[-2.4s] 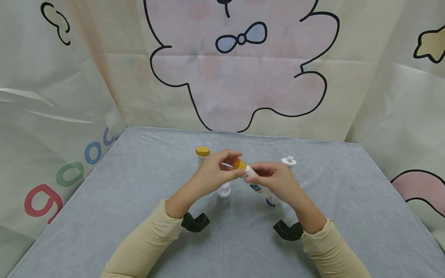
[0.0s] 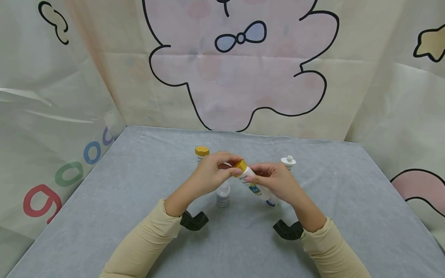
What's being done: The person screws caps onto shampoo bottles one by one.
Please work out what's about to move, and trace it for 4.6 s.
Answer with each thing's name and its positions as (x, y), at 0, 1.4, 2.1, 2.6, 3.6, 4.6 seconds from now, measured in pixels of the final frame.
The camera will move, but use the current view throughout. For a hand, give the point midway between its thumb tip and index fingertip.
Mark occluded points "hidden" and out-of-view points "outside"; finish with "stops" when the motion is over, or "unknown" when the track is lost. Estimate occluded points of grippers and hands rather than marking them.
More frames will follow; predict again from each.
white shampoo bottle: (253, 184) (253, 183) (253, 183) (252, 185) (250, 176) (240, 169)
yellow bottle cap: (241, 166) (242, 164) (242, 164) (242, 166) (241, 159) (239, 154)
left hand: (246, 168) (245, 165) (246, 165) (246, 166) (245, 160) (244, 154)
right hand: (248, 177) (249, 173) (249, 173) (250, 174) (249, 167) (246, 156)

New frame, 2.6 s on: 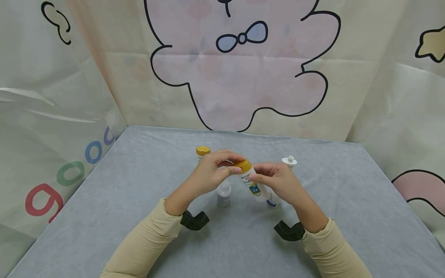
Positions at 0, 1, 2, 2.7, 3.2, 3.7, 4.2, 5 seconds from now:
white shampoo bottle: (253, 185) (252, 175) (241, 169) stops
yellow bottle cap: (243, 166) (243, 158) (241, 153) stops
yellow bottle cap: hidden (268, 177) (268, 177) (268, 177) (268, 177) (268, 177) (270, 177) (272, 167)
left hand: (247, 166) (246, 160) (245, 154) (264, 153) (280, 169) (278, 172) (274, 177) (277, 169)
right hand: (251, 174) (250, 167) (247, 156) (267, 149) (296, 151) (292, 160) (289, 165) (290, 155)

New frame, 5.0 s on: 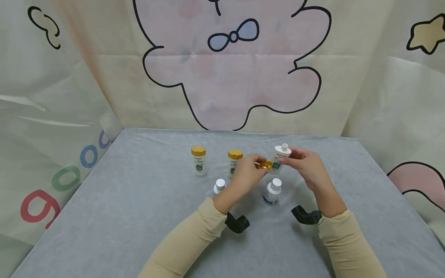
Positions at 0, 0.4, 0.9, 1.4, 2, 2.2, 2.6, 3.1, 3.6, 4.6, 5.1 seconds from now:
white shampoo bottle: (279, 160) (270, 162) (249, 173) (245, 172) (243, 174) (243, 174) (245, 172) (244, 174) stops
yellow bottle cap: (265, 165) (245, 158) (227, 154) (228, 157) (226, 152) (228, 152) (230, 152) (233, 156) (234, 159) stops
left hand: (271, 167) (250, 159) (232, 157) (233, 158) (231, 154) (232, 152) (234, 153) (237, 156) stops
right hand: (284, 152) (272, 155) (251, 164) (247, 165) (248, 169) (246, 167) stops

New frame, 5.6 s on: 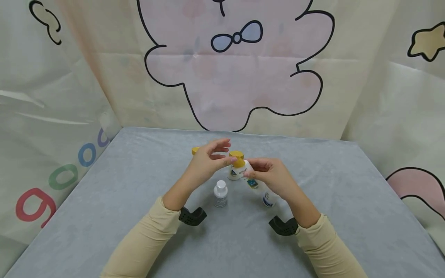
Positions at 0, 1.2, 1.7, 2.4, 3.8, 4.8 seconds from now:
left hand: (237, 150) (243, 161) (240, 158) (243, 162) stops

